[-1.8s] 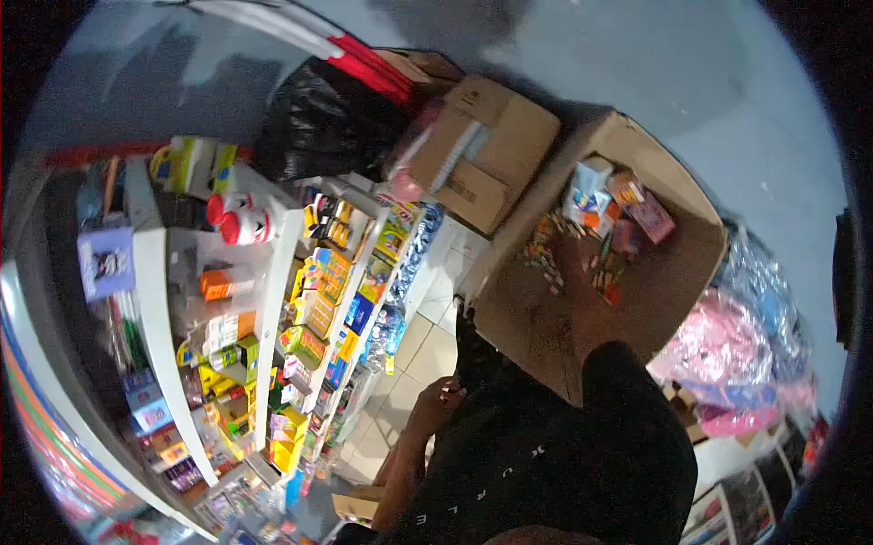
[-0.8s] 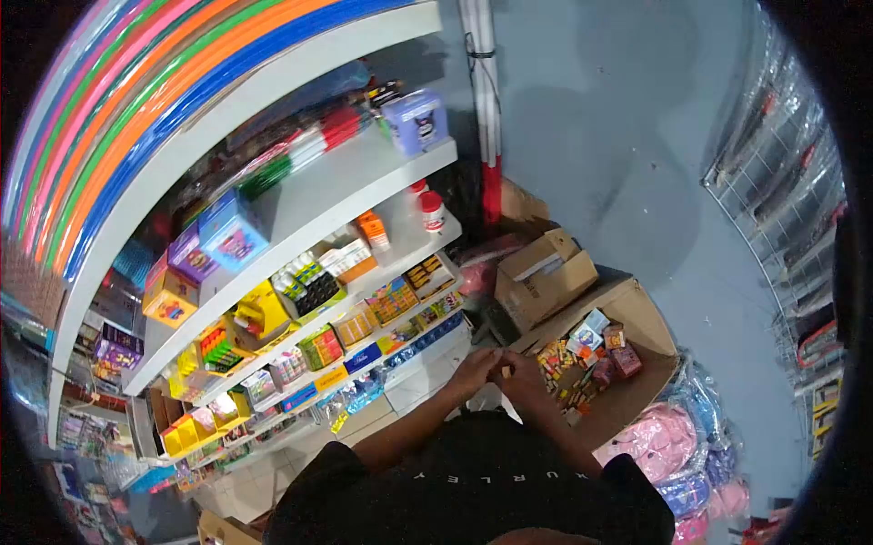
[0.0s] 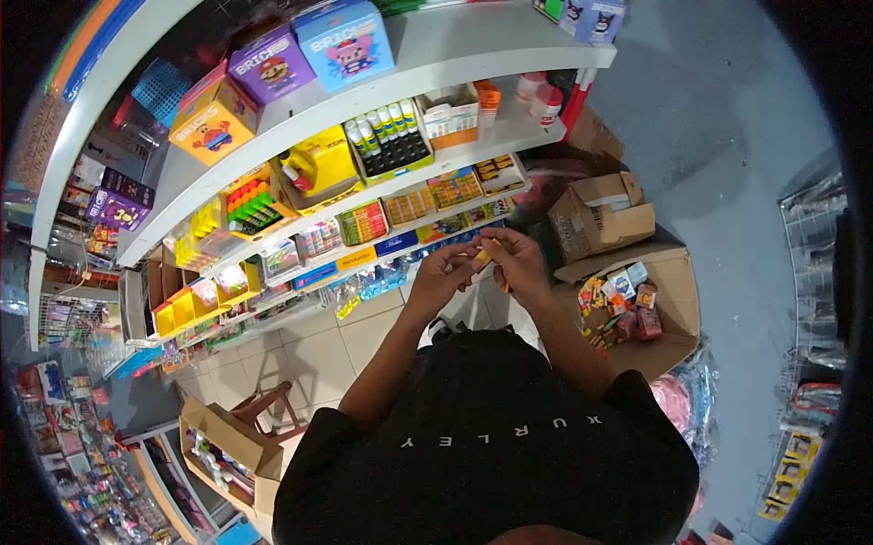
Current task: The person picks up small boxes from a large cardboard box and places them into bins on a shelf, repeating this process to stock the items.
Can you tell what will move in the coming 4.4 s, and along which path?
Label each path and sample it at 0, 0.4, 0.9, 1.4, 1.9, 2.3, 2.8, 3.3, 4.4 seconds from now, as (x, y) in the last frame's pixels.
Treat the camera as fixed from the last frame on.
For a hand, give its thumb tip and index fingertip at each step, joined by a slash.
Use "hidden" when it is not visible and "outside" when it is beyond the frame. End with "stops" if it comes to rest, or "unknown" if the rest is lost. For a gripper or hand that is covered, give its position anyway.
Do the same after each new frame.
small orange and black box: (482, 259) (436, 268) (434, 261) (457, 250) (464, 254) (463, 259) (461, 266) (457, 257) (496, 183)
small orange and black boxes: (502, 281) (493, 272) (491, 243) (498, 263) (513, 180) hidden hidden hidden hidden
left hand: (479, 265)/(477, 250) (435, 276)/(435, 266) (432, 263)/(436, 259) (456, 251)/(455, 250) (464, 255)/(462, 255) (463, 260)/(461, 259) (460, 268)/(460, 266) (459, 261)/(454, 256) (446, 275)/(442, 270)
right hand: (487, 243)/(482, 238) (493, 247)/(490, 240) (491, 233)/(487, 219) (492, 262)/(490, 257) (516, 181)/(518, 180) (515, 166)/(516, 165) (510, 181)/(507, 174) (507, 172)/(510, 166) (497, 183)/(502, 181)

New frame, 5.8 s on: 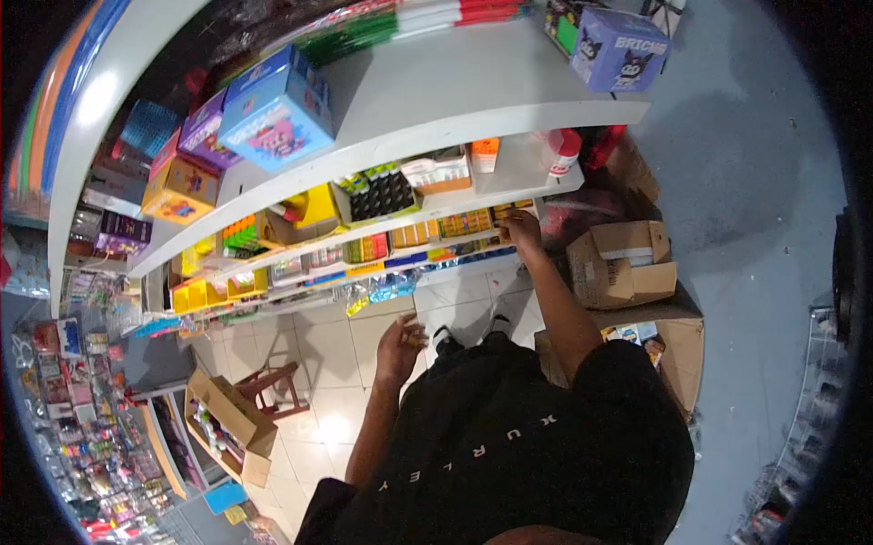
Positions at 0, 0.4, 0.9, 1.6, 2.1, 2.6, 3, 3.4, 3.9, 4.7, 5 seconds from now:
small orange box: hidden (422, 296) (442, 311) hidden hidden hidden hidden hidden hidden hidden hidden
left hand: (398, 319)/(416, 316) (385, 275)/(423, 270) (415, 287)/(451, 285) (369, 332)/(379, 322) (348, 338)/(356, 330) (346, 333)/(355, 325) (347, 329)/(355, 321) (348, 326)/(358, 318) (366, 318)/(376, 312) (459, 337)/(466, 331) (491, 365)/(493, 358)
right hand: (503, 219)/(503, 218) (448, 304)/(451, 297) (440, 320)/(441, 304) (435, 238)/(431, 237) (441, 237)/(438, 237) (443, 235)/(444, 237) (441, 238)/(440, 239) (444, 249)/(439, 242) (425, 321)/(423, 308) (477, 370)/(480, 361) (511, 375)/(514, 367)

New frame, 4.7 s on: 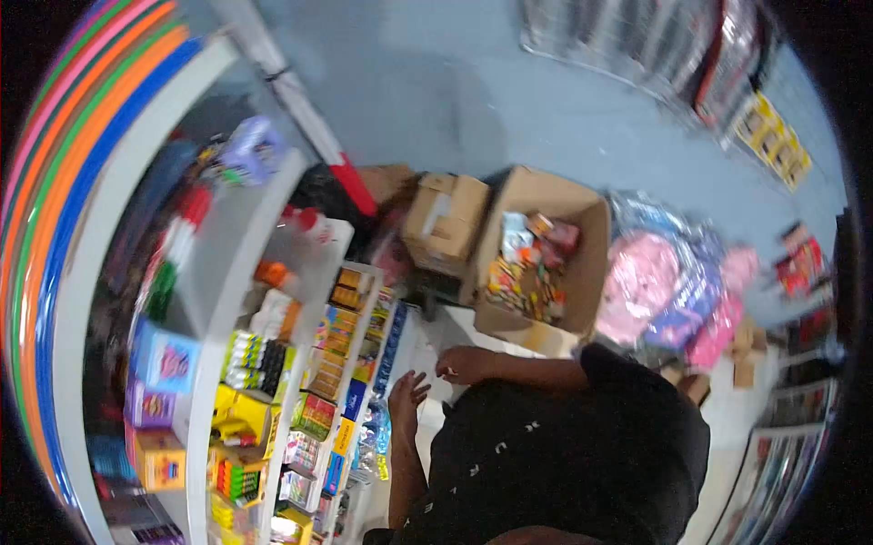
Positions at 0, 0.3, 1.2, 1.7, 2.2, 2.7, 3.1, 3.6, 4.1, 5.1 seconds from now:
yellow glue stick: hidden (534, 305) (534, 305) (534, 305) (529, 303) (506, 330) stops
left hand: (409, 378)/(413, 372) (445, 363)/(447, 361) (532, 308)/(524, 299) (530, 301)/(523, 295) stops
right hand: (447, 378)/(443, 373) (467, 351)/(463, 347) (524, 314)/(522, 311) (532, 305)/(534, 303) (524, 312)/(526, 310) (522, 299)/(526, 297) (527, 286)/(533, 282) (514, 294)/(516, 295) (530, 298)/(524, 300) (521, 302)/(519, 304)

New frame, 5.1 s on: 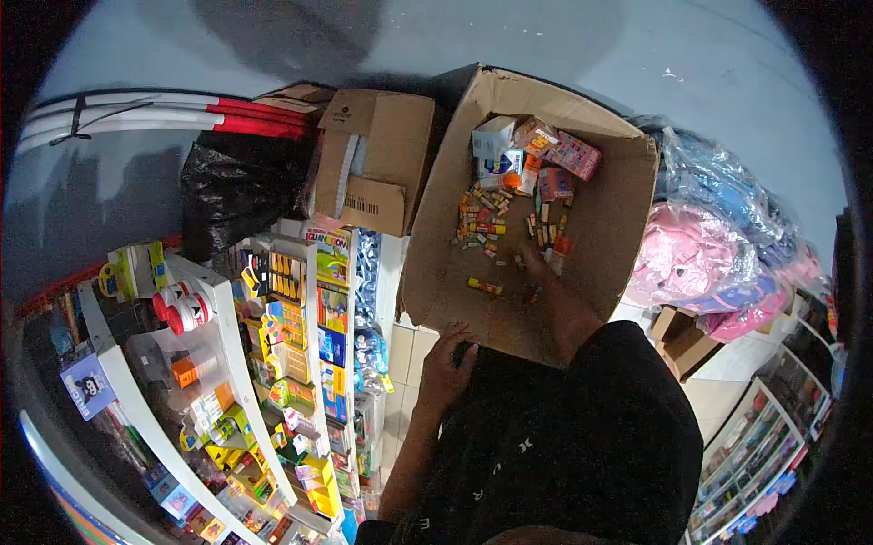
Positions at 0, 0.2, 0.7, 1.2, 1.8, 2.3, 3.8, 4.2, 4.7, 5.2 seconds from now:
small green and white box: hidden hidden hidden hidden hidden hidden (312, 485) (312, 485) (319, 472) (295, 435)
small green and orange box: hidden hidden hidden hidden hidden hidden (302, 483) (302, 483) (312, 471) (307, 460)
small orange and black box: hidden hidden hidden hidden hidden hidden (326, 491) (320, 496) (314, 479) (314, 470)
left hand: (474, 346)/(469, 336) (474, 345)/(469, 335) (474, 342)/(469, 333) (474, 341)/(470, 329) (472, 348)/(464, 328) (451, 381)/(446, 356) (309, 488)/(314, 482) (321, 491)/(311, 486) (314, 475)/(304, 469) (312, 464)/(306, 456)
right hand: (507, 250)/(505, 246) (514, 245)/(509, 241) (502, 199)/(509, 194) (509, 232)/(508, 230) (496, 263)/(496, 254) (472, 276)/(470, 269) (289, 479)/(281, 474) (300, 485)/(283, 473) (306, 472)/(289, 460) (295, 447)/(289, 427)

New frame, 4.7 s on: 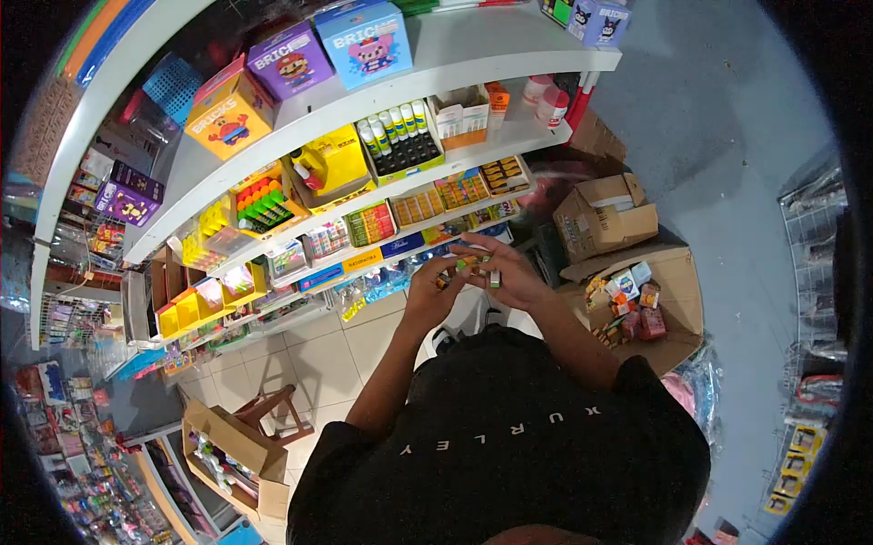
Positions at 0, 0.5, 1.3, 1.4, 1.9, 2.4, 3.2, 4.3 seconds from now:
small green and white box: (494, 278) (511, 235) (487, 236) (478, 249) hidden hidden hidden hidden
small green and orange box: (477, 270) (466, 259) (457, 261) (453, 266) (379, 298) (296, 329) (283, 335) (293, 338)
small orange and black box: (445, 278) (447, 273) (444, 279) (440, 283) (366, 314) (289, 343) hidden hidden
left hand: (468, 275)/(463, 259) (469, 267)/(467, 256) (462, 267)/(459, 259) (458, 272)/(455, 264) (381, 306)/(380, 296) (298, 333)/(300, 325) (285, 340)/(288, 334) (295, 342)/(298, 337)
right hand: (481, 263)/(464, 238) (496, 240)/(504, 226) (483, 243)/(485, 238) (474, 255)/(478, 251) (394, 266)/(394, 263) (350, 273)/(354, 274) (344, 230)/(343, 222) (351, 236)/(346, 223)

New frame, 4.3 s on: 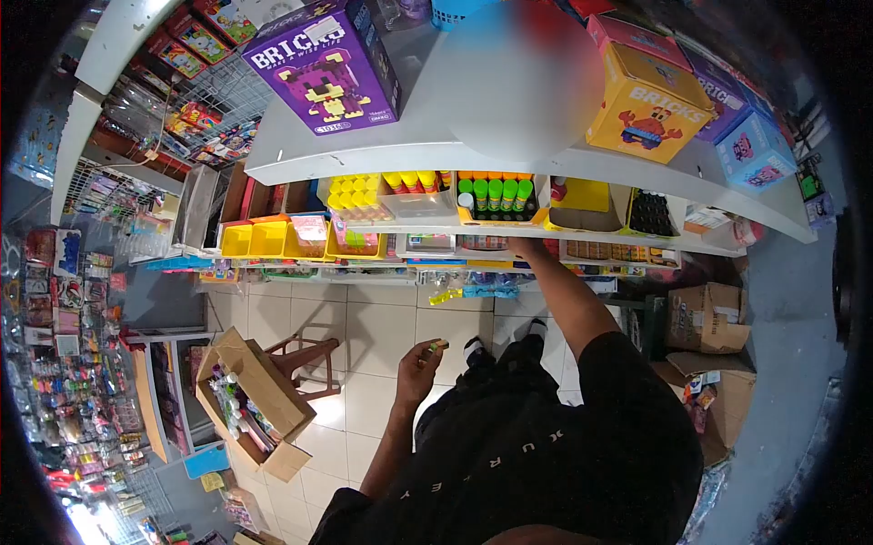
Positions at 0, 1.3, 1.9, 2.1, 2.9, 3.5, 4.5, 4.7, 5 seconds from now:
small green and orange box: (438, 345) (458, 335) (450, 344) (443, 349) (445, 350) (453, 305) (615, 287) hidden hidden
left hand: (441, 351)/(442, 344) (460, 341)/(462, 332) (451, 349)/(454, 341) (446, 355)/(448, 347) (449, 354)/(450, 348) (454, 318)/(452, 298) (548, 349)/(544, 332) (565, 358)/(558, 341) (564, 360)/(558, 346)
right hand: (507, 238)/(503, 221) (520, 257)/(522, 241) (501, 237)/(499, 223) (501, 232)/(499, 219) (497, 230)/(495, 217) (475, 299)/(470, 291) (614, 289)/(615, 289) (615, 253)/(617, 252) (610, 238)/(618, 230)

